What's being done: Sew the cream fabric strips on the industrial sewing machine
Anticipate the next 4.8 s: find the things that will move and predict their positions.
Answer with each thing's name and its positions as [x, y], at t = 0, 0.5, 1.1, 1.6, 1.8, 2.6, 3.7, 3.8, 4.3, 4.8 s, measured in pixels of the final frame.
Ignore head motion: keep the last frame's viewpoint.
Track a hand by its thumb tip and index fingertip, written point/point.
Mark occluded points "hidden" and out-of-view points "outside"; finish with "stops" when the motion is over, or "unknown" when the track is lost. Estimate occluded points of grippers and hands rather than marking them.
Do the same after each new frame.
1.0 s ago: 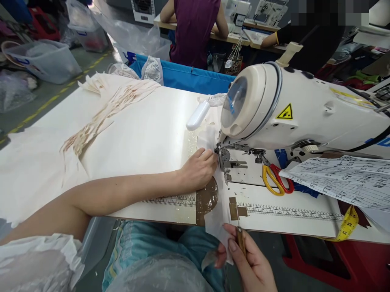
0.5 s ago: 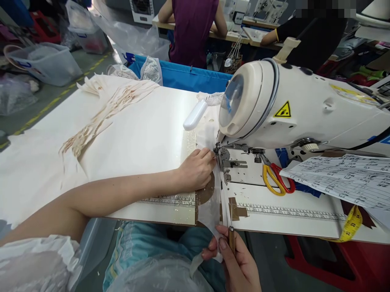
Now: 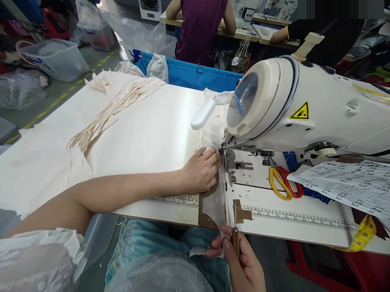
wooden-handled awl: [236, 234] [243, 234] [263, 238] [244, 199] [233, 182] [230, 179] hidden hidden hidden hidden
sheer cream fabric piece: [216, 187] [220, 186] [227, 201] [226, 186] [221, 169] [219, 166] [223, 193] [223, 193] [223, 195] [217, 200]
left hand: [216, 175]/[221, 162] [217, 180]/[221, 167] [217, 161]/[218, 161] [219, 158]/[218, 159] [221, 160]/[219, 160] [221, 157]/[219, 157] [217, 170]/[220, 166] [216, 171]/[221, 167] [212, 172]/[221, 167] [211, 168]/[221, 163]
right hand: [227, 233]/[221, 226] [233, 234]/[227, 225] [244, 235]/[234, 223] [241, 208]/[237, 193] [235, 187]/[233, 178] [233, 183]/[230, 174] unknown

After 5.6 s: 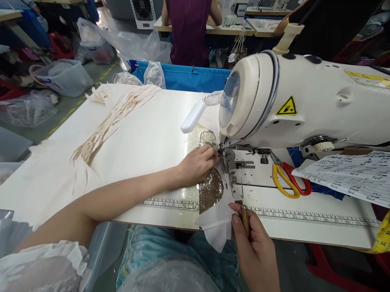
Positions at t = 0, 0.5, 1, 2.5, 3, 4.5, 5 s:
wooden-handled awl: [244, 210] [239, 195] [235, 187] [228, 178] [228, 177] stops
sheer cream fabric piece: [221, 199] [219, 198] [216, 192] [213, 179] stops
left hand: [211, 162]/[218, 162] [212, 164]/[218, 161] [213, 166]/[217, 161] [217, 154]/[217, 159] [218, 155]/[216, 158] [218, 153]/[215, 157] [215, 155]/[218, 155]
right hand: [233, 215]/[229, 205] [231, 201]/[227, 194] [229, 192]/[225, 186] [232, 182]/[229, 174] stops

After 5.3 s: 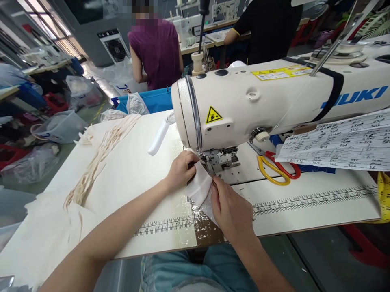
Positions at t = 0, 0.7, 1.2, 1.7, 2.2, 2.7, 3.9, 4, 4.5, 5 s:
wooden-handled awl: [213, 181] [229, 226] [223, 227] [222, 217] [218, 211] [211, 200] [240, 207] [244, 206] stops
sheer cream fabric piece: [201, 187] [207, 213] [207, 216] [209, 210] [209, 205] [202, 185] [202, 181] [202, 177] [194, 166] [191, 163]
left hand: [197, 162]/[198, 165] [201, 179]/[206, 174] [201, 184]/[207, 171] [203, 185]/[206, 169] [205, 193]/[208, 174] [205, 191]/[207, 175] [202, 187]/[207, 176] [206, 191]/[208, 176] [203, 190]/[207, 176] [208, 196]/[207, 175]
right hand: [216, 186]/[213, 177] [229, 240]/[227, 227] [226, 239]/[222, 226] [224, 229]/[219, 210] [222, 221]/[217, 209] [215, 209]/[211, 200] [228, 212]/[230, 206] [232, 213]/[234, 206] [234, 212]/[234, 205] [235, 214]/[235, 206]

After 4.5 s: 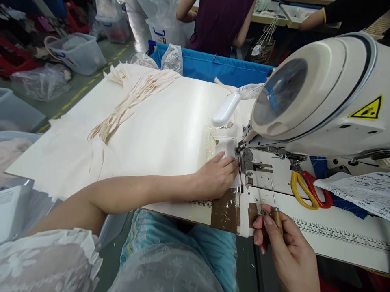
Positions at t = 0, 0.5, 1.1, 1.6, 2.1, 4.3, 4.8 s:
wooden-handled awl: [276, 213] [274, 213] [274, 214] [260, 204] [238, 194] hidden hidden
sheer cream fabric piece: [228, 152] [226, 148] [227, 145] [226, 139] [225, 139] hidden hidden
left hand: [231, 180]/[238, 168] [233, 187]/[238, 168] [234, 184]/[238, 169] [234, 177]/[236, 165] [231, 171]/[232, 165] unknown
right hand: [263, 214]/[258, 206] [263, 216]/[258, 207] [262, 214]/[256, 207] [252, 200]/[250, 188] [235, 188]/[231, 181] unknown

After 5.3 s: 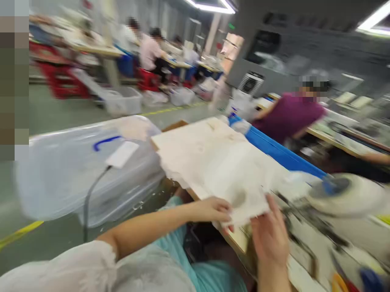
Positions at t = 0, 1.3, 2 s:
sheer cream fabric piece: [247, 182] [273, 205] [251, 201]
left hand: [241, 220]/[238, 220] [257, 222]/[245, 221] [244, 220]/[242, 227]
right hand: [273, 213]/[271, 200] [275, 230]/[293, 218] [263, 208]/[255, 189]

